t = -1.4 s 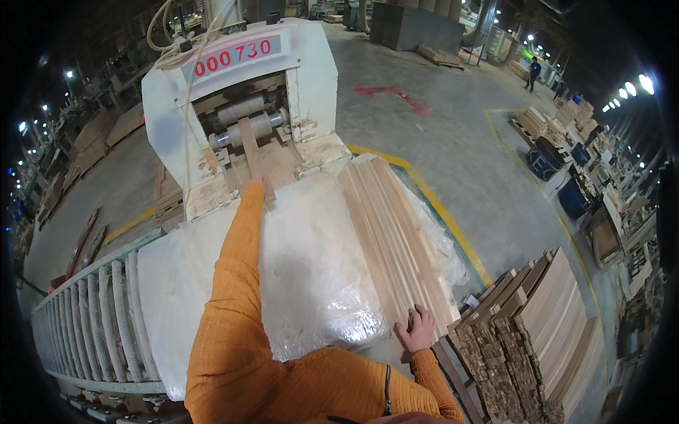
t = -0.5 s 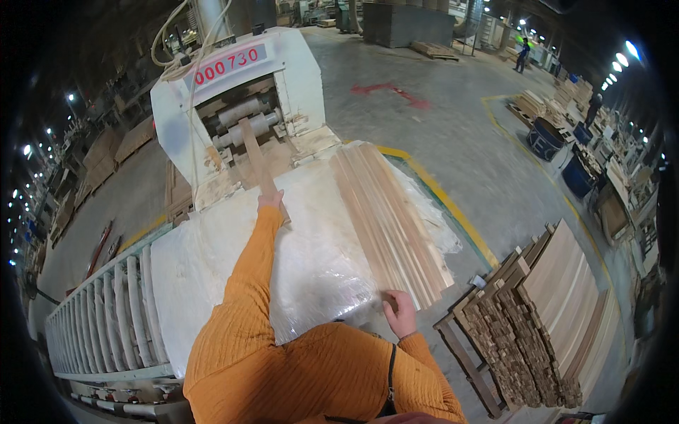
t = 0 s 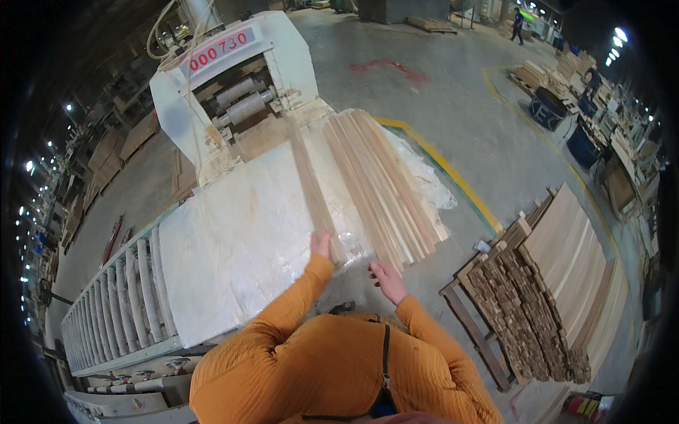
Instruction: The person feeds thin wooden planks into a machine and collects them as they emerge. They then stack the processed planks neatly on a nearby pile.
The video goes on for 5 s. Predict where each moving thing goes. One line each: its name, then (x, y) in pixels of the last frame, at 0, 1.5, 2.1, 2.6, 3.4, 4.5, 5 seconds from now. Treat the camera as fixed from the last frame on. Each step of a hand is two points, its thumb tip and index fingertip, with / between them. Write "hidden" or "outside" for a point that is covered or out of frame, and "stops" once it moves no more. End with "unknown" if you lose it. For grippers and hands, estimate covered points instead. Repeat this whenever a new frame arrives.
thin wooden plank: (311, 189) (347, 206) (353, 195) (350, 199) (346, 203) hidden hidden
wide bundle of wooden planks: (370, 191) (370, 191) (370, 191) (370, 191) (361, 197) (378, 229) (450, 322)
left hand: (330, 230)/(326, 227) (382, 259)/(379, 268) (371, 253)/(373, 249) (375, 248)/(364, 263) (372, 250)/(364, 264) (344, 211)/(370, 210) (392, 234)/(405, 213)
right hand: (373, 266)/(368, 269) (384, 281)/(392, 268) (377, 284)/(391, 271) (386, 270)/(406, 256) (379, 263)/(413, 255) (404, 329)/(435, 285) (495, 407)/(501, 382)

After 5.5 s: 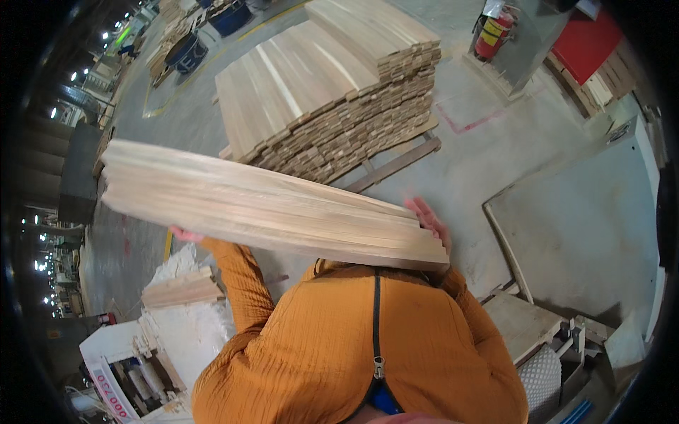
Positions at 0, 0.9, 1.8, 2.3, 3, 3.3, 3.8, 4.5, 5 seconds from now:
wide bundle of wooden planks: (271, 210) (345, 63) (345, 48) (347, 40) (339, 38) (339, 38) (339, 38) hidden hidden
left hand: (175, 225)/(176, 201) (325, 48)/(329, 61) (325, 34)/(333, 40) (324, 30)/(332, 37) (345, 160)/(349, 168) (332, 209)/(329, 213) (258, 261)/(260, 262) (219, 345)/(220, 343) (220, 346)/(225, 343)
right hand: (435, 219)/(416, 200) (390, 127)/(395, 127) (402, 92)/(387, 95) (398, 84)/(385, 83) (423, 167)/(429, 172) (422, 207)/(426, 208) (402, 214)/(411, 214) (223, 296)/(208, 277) (223, 292)/(209, 275)

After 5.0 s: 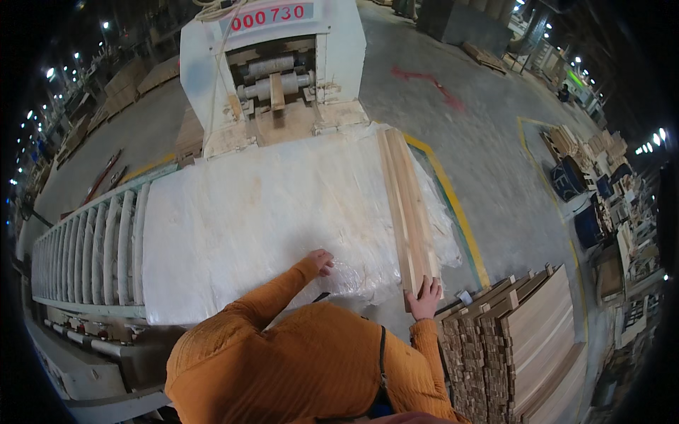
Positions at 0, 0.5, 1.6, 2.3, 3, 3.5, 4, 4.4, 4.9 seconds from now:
thin wooden plank: (277, 91) (277, 91) (283, 121) (310, 187) (330, 251) (334, 235) (392, 212) stops
left hand: (333, 255)/(333, 258) (276, 153)/(281, 159) (291, 138)/(283, 149) (328, 215)/(317, 215) (333, 302)/(349, 305) (334, 268)/(339, 265) (264, 165)/(274, 168) (258, 148)/(270, 153) (293, 129)/(279, 134)
right hand: (406, 293)/(426, 276) (407, 295)/(427, 280) (411, 293)/(432, 278) (392, 310)/(393, 302) (348, 309)/(348, 306) (357, 302)/(359, 301) (396, 301)/(410, 298) (402, 295)/(424, 283) (397, 299)/(423, 283)

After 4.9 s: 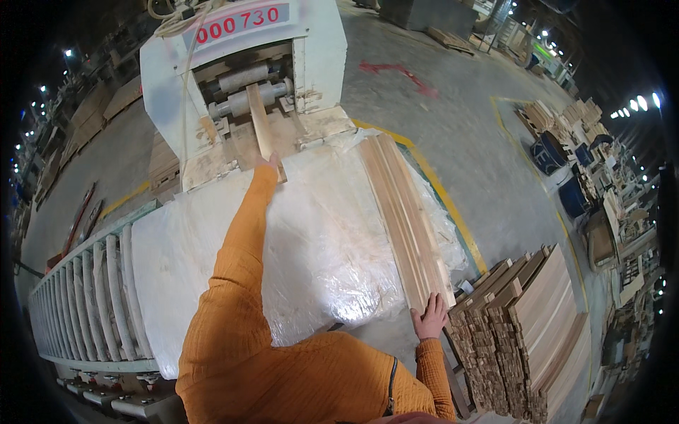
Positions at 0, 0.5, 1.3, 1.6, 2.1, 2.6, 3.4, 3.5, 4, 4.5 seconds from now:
thin wooden plank: (263, 131) (269, 158) (368, 305) (380, 329) (401, 332) (425, 276) (422, 257) (425, 256) (433, 251) hidden
narrow bundle of wooden planks: (411, 216) (411, 216) (411, 216) (411, 216) (411, 216) (411, 216) (394, 237) (395, 238) (394, 232) (395, 223)
left hand: (279, 149)/(262, 154) (286, 174)/(271, 179) (362, 303)/(369, 302) (365, 334)/(375, 332) (369, 323)/(381, 327) (391, 276)/(370, 261) (386, 274)/(382, 267) (386, 275)/(382, 264) (385, 271)/(376, 258) (382, 290)/(378, 288)
right hand: (412, 311)/(435, 292) (410, 316)/(420, 304) (400, 324)/(388, 323) (369, 332)/(360, 333) (378, 355)/(386, 345) (397, 335)/(407, 323) (434, 306)/(431, 300) (436, 315)/(436, 306) (421, 301)/(443, 298) (397, 308)/(426, 278)

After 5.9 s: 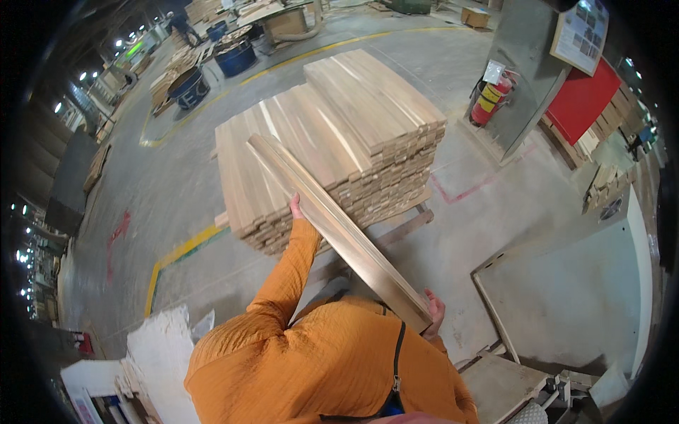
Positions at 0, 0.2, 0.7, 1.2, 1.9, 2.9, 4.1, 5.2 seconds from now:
narrow bundle of wooden planks: (337, 230) (342, 185) (332, 129) (335, 125) (335, 119) (335, 119) hidden hidden
left hand: (294, 192)/(311, 186) (310, 152)/(326, 153) (315, 106)/(325, 115) (323, 106)/(331, 113) (333, 134)/(335, 142) (251, 315)/(253, 311) (218, 406)/(222, 402) (218, 408)/(223, 403)
right hand: (439, 297)/(425, 288) (426, 260)/(416, 256) (396, 185)/(387, 196) (397, 177)/(383, 178) (399, 187)/(392, 196) (370, 304)/(373, 295) (223, 382)/(208, 372) (223, 387)/(207, 371)

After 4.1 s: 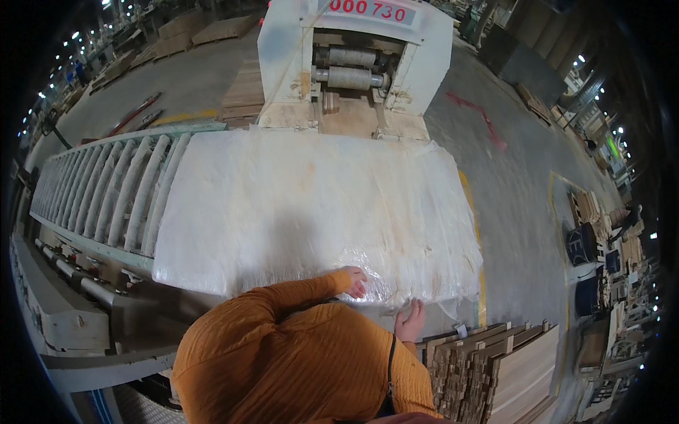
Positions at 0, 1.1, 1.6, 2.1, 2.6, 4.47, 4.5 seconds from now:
right hand: (398, 309)/(414, 295) (388, 298)/(408, 281) unknown

